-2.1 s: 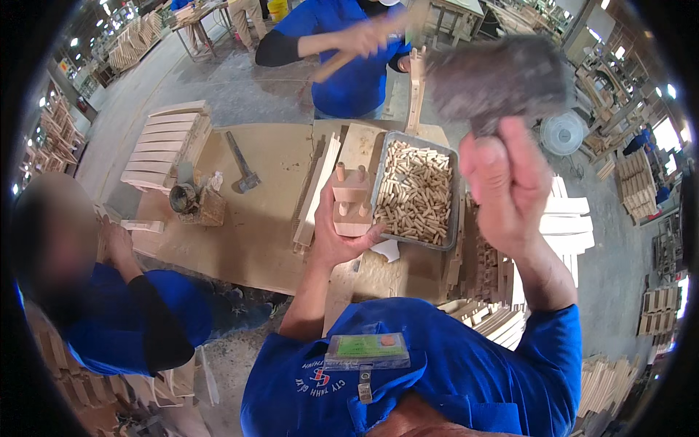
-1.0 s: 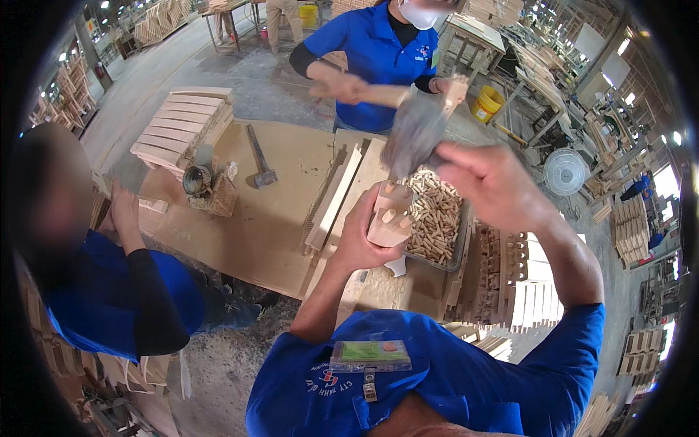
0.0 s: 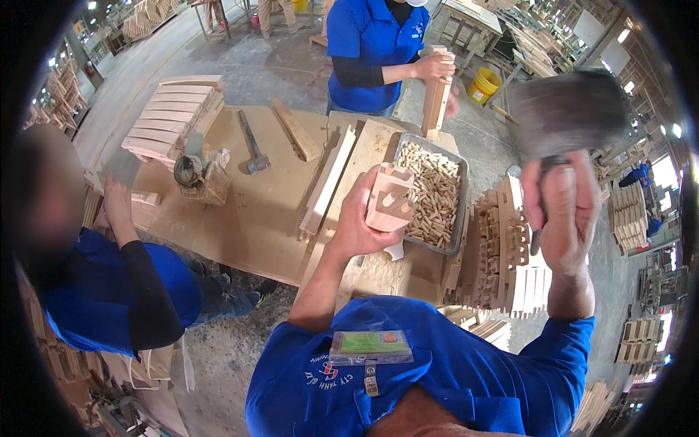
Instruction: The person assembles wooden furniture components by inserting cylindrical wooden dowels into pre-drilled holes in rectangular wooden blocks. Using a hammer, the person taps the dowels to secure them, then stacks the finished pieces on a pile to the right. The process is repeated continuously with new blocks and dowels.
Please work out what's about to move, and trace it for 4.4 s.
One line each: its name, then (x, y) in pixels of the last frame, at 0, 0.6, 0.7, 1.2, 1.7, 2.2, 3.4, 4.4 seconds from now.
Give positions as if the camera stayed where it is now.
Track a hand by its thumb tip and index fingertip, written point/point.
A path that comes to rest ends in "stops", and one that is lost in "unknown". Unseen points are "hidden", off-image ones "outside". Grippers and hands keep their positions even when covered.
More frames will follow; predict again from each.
dark rubber mallet: (566, 120) (413, 184) (416, 169) (448, 159) (488, 205) (413, 208) (401, 161) (396, 103)
pair of doweled wooden rails: (390, 199) (391, 212) (393, 208) (399, 204) (366, 170) (361, 232) (340, 172) (352, 163)
left hand: (402, 227)/(387, 168) (402, 226)/(392, 171) (403, 223)/(392, 168) (401, 224)/(394, 178) (395, 199)/(384, 182) (367, 202)/(372, 201) (369, 187)/(335, 148) (370, 182)/(360, 169)
right hand: (570, 166)/(531, 171) (451, 200)/(455, 192) (445, 196)/(449, 184) (469, 190)/(468, 188) (487, 222)/(473, 231) (393, 254)/(411, 226) (388, 192)/(390, 181) (418, 110)/(429, 115)

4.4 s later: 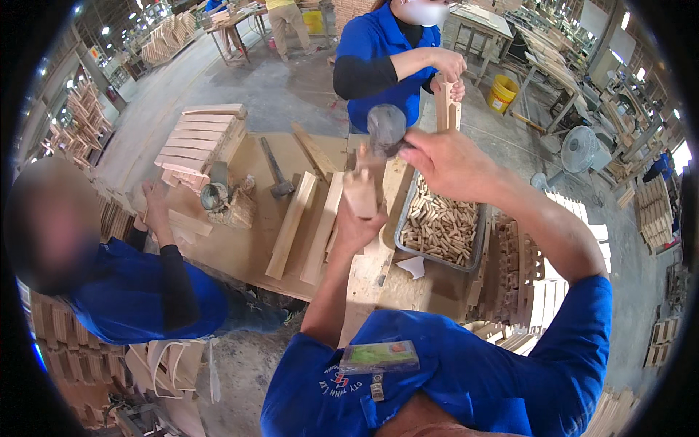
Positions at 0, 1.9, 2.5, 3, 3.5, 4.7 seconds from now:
dark rubber mallet: (389, 131) (389, 140) (411, 60) (362, 163) (392, 190) (402, 286)
pair of doweled wooden rails: (362, 188) (374, 197) (380, 192) (375, 209) (361, 212) (555, 183)
left hand: (381, 206)/(370, 193) (389, 220)/(374, 188) (390, 223)/(374, 189) (390, 226)/(372, 188) (384, 223)/(373, 197) (563, 196)/(552, 186)
right hand: (409, 137)/(423, 139) (410, 158)/(420, 152) (402, 127)/(424, 133) (392, 172)/(412, 169) (413, 217)/(420, 210) (417, 298)/(424, 284)

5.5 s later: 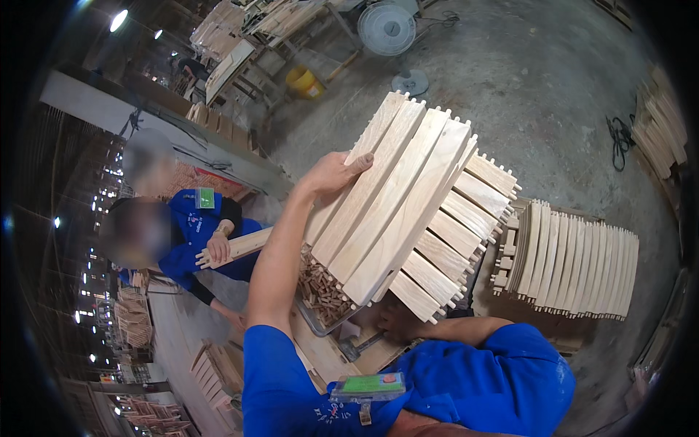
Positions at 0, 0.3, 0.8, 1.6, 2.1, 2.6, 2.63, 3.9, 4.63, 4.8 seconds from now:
dark rubber mallet: (356, 347) (356, 347) (352, 351) (352, 351) (352, 351) (355, 344) (356, 343) (343, 355) stops
pair of doweled wooden rails: (352, 169) (357, 165) (365, 165) (364, 167) (331, 201) stops
pair of doweled wooden rails: hidden hidden hidden hidden (265, 348) (282, 329) (282, 327) (276, 334) (253, 353) (251, 357)
left hand: (373, 158)/(364, 165) (365, 150)/(368, 158) (371, 142)/(373, 146) (384, 142)/(386, 145) (313, 266)/(303, 248) (316, 351)/(303, 349) (313, 349)/(299, 347) (299, 339)/(275, 328) (238, 370)/(247, 345) (244, 368)/(251, 351)
right hand: (383, 335)/(377, 325) (379, 349)/(373, 337) (433, 279)/(436, 258) (420, 240)/(422, 215) (397, 370)/(394, 357) (387, 344)/(373, 333) (388, 344)/(374, 333) (310, 362)/(304, 341) (266, 342)/(277, 330) (264, 348)/(268, 330)

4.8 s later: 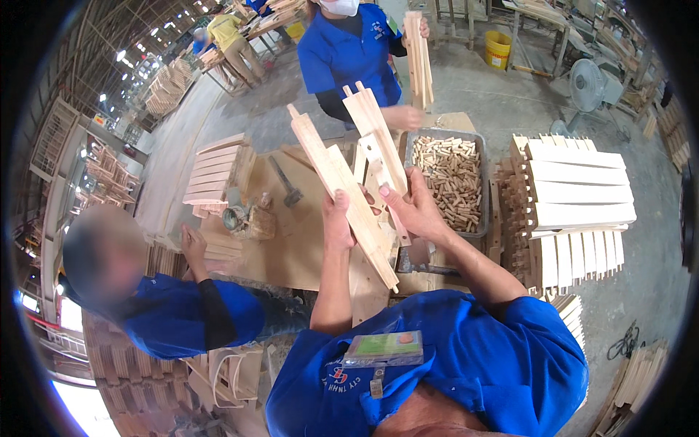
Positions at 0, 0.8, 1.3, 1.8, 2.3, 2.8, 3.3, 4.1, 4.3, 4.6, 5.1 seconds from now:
dark rubber mallet: (411, 261) (411, 261) (413, 260) (413, 260) (395, 65) (299, 47) (315, 150) (362, 60) (346, 178) (306, 124) (300, 187)
pair of doweled wooden rails: (363, 184) (341, 175) (328, 189) (343, 188) (347, 190) (351, 192) (354, 192) (351, 193) (352, 195) (355, 193) (355, 201)
left hand: (341, 186)/(356, 179) (364, 196)/(352, 177) (351, 197)/(342, 187) (369, 200)/(345, 175) (374, 208)/(357, 178) (382, 205)/(354, 165) (383, 206)/(354, 162) (386, 210)/(352, 165) (385, 208)/(351, 165) (385, 209)/(358, 169) (384, 207)/(358, 170)
right hand: (384, 187)/(393, 176) (375, 211)/(374, 175) (424, 271)/(423, 257) (423, 278)/(425, 274) (417, 138)/(407, 98) (356, 112)/(346, 79) (360, 144)/(358, 125) (405, 157)/(396, 143) (395, 188)/(384, 169) (359, 173)/(343, 144) (347, 176)/(336, 166)

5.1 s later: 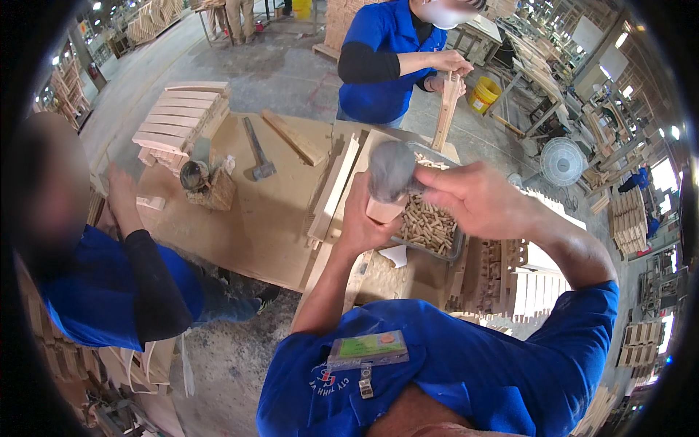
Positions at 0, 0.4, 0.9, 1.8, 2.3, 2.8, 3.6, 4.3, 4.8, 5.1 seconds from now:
dark rubber mallet: (394, 172) (428, 96) (461, 164) (345, 248) (359, 210) (380, 185) (471, 154) (502, 84) (519, 60) (439, 113)
pair of doweled wooden rails: (386, 201) (385, 189) (366, 197) (317, 273) (322, 241) (333, 190) (369, 184) (377, 196) stops
left hand: (396, 213)/(382, 167) (390, 215)/(375, 168) (378, 233)/(362, 206) (316, 258)/(322, 246) (314, 248)/(338, 255) (356, 214)/(338, 181) (390, 213)/(370, 186) (392, 221)/(369, 183) (391, 220)/(368, 185) (389, 227)/(365, 188)
right hand: (437, 177)/(417, 161) (447, 147)/(432, 117) (487, 190)/(473, 182) (359, 281)/(357, 256) (349, 260)/(356, 228) (363, 231)/(371, 203) (483, 190)/(484, 192) (476, 144)/(485, 146) (482, 121)/(481, 119) (461, 141)/(468, 146)

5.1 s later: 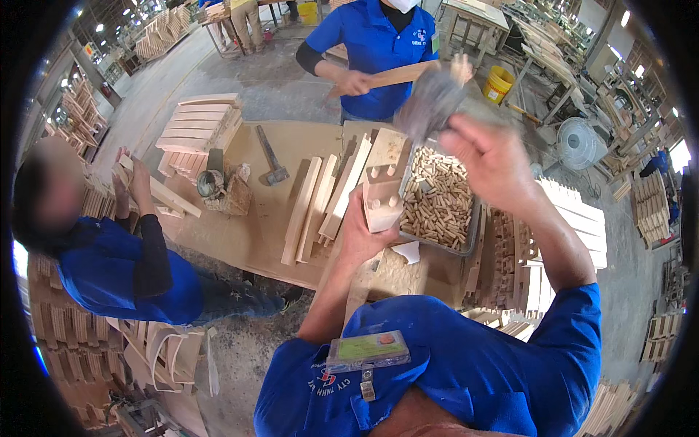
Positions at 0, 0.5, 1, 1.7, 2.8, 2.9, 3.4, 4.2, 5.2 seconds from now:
dark rubber mallet: (430, 107) (435, 51) (437, 175) (407, 260) (420, 263) stops
pair of doweled wooden rails: (382, 197) (380, 194) (365, 190) (329, 221) (590, 176) (584, 170) (555, 182) stops
left hand: (396, 223)/(371, 186) (394, 217)/(371, 183) (384, 220)/(362, 189) (351, 235)/(338, 218) (612, 184)/(592, 175) (607, 180)/(587, 173) (576, 191)/(561, 190) (571, 189)/(550, 189) (566, 186)/(551, 189)
right hand: (448, 134)/(457, 138) (441, 106)/(449, 109) (430, 204)/(439, 210) (400, 270)/(408, 255) (581, 289)/(587, 278) (580, 287)/(584, 278) (558, 272)/(558, 267) (548, 264)/(563, 255) (547, 259)/(564, 251)

